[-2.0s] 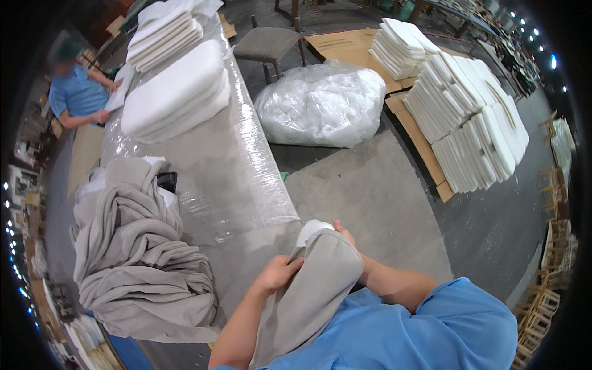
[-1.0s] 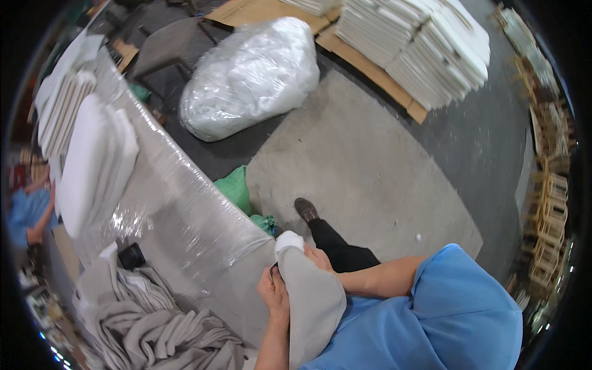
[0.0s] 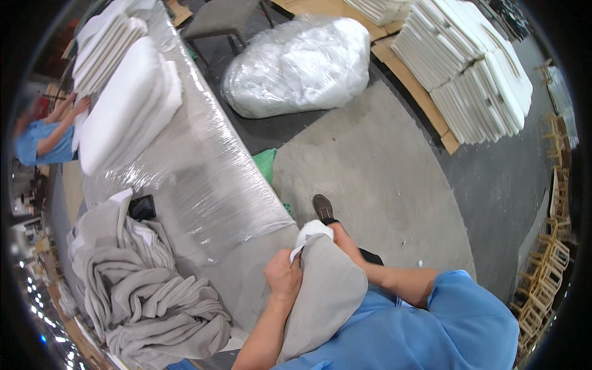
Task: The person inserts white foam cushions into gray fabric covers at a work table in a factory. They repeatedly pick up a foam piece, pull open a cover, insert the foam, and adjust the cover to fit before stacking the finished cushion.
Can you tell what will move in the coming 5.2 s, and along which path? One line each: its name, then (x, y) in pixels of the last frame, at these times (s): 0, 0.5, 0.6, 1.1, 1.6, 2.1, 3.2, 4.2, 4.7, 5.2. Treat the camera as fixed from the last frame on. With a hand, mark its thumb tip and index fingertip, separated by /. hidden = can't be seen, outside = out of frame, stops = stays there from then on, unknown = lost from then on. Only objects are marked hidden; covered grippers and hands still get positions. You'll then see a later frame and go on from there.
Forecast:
gray fabric-covered foam cushion: (324, 291) (338, 293) (340, 294) (340, 295) (341, 293) (349, 278) (318, 288) (320, 287) (322, 288) (326, 282)
left hand: (299, 252)/(293, 258) (314, 254)/(307, 259) (318, 252)/(312, 257) (329, 246)/(322, 250) (328, 248)/(321, 251) (330, 230)/(324, 234) (320, 247)/(326, 240) (298, 241)/(301, 228) stops
right hand: (326, 233)/(327, 228) (325, 242)/(325, 241) (330, 243)/(330, 243) (336, 239)/(338, 238) (336, 242)/(340, 241) (336, 222)/(341, 221) (318, 232)/(317, 239) (337, 214)/(322, 229) (324, 212)/(313, 230) (349, 215)/(323, 235)

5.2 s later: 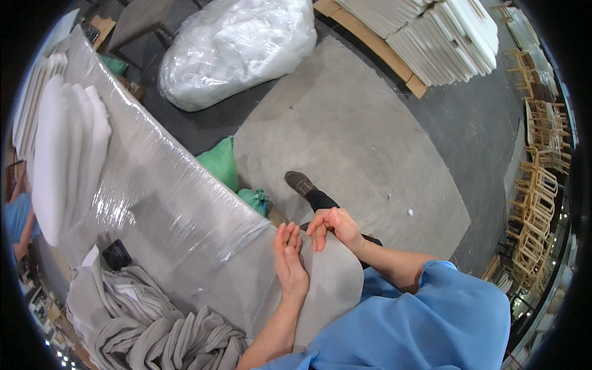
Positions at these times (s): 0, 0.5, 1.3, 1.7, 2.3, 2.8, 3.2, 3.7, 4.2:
gray fabric-covered foam cushion: (328, 285) (328, 280) (301, 340) (267, 325) (279, 332) (299, 308) (298, 298) (302, 297) (303, 298)
left hand: (287, 247)/(282, 226) (297, 240)/(284, 220) outside/(268, 368) (271, 328)/(249, 303) (255, 326)/(256, 305) (312, 302)/(306, 287) (315, 215)/(312, 226) (335, 232)/(321, 233) (332, 247)/(324, 246)
right hand: (334, 207)/(310, 233) (312, 206)/(305, 223) (333, 324)/(306, 332) (376, 338)/(370, 323) (303, 305)/(299, 291) (323, 256)/(316, 259) (326, 247)/(317, 250) (324, 236)/(320, 245) (331, 236)/(324, 248)

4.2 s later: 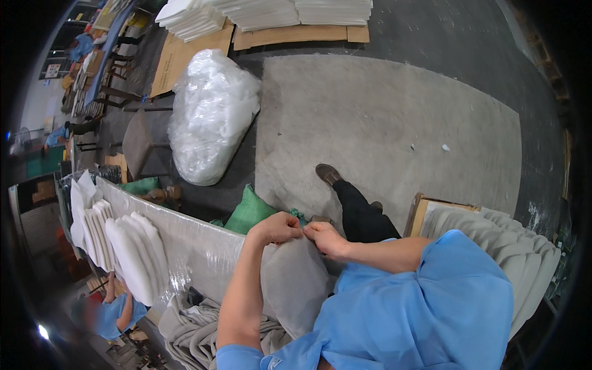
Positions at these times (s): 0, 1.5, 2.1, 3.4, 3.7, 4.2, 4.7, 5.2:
gray fabric-covered foam cushion: (293, 284) (333, 256) (329, 265) (317, 282) (306, 276) (332, 271) (325, 274) (329, 281)
left hand: (301, 236)/(294, 238) (311, 209)/(310, 214) (309, 220)/(309, 225) (298, 275)/(304, 273) (283, 286)/(286, 287) (323, 296)/(332, 292) (313, 301)/(321, 301) (332, 306)/(344, 306)
right hand: (303, 227)/(303, 238) (314, 212)/(312, 218) (311, 224)/(313, 228) (241, 242)/(259, 251) (254, 269)/(261, 259) (287, 264)/(285, 248) (270, 270)/(274, 258) (269, 273)/(271, 261)

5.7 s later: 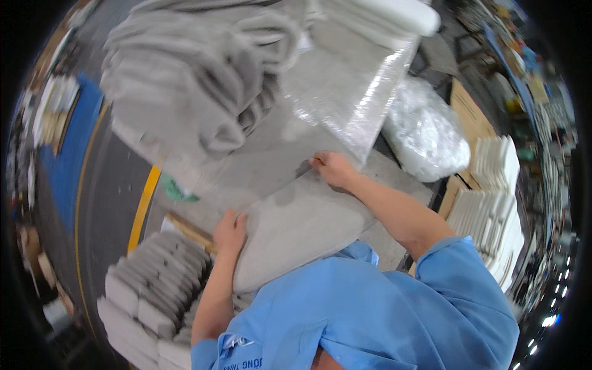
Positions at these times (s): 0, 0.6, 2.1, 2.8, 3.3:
gray fabric-covered foam cushion: (298, 228) (333, 166) (306, 229) (309, 218) (306, 231)
left hand: (244, 215)/(235, 211) (245, 205)/(230, 189) (259, 198)/(255, 202) (240, 196)/(239, 194) (255, 250)/(234, 250)
right hand: (312, 163)/(314, 163) (427, 152)/(429, 134) (297, 192)/(301, 183) (328, 154)/(330, 148) (361, 200)/(382, 186)

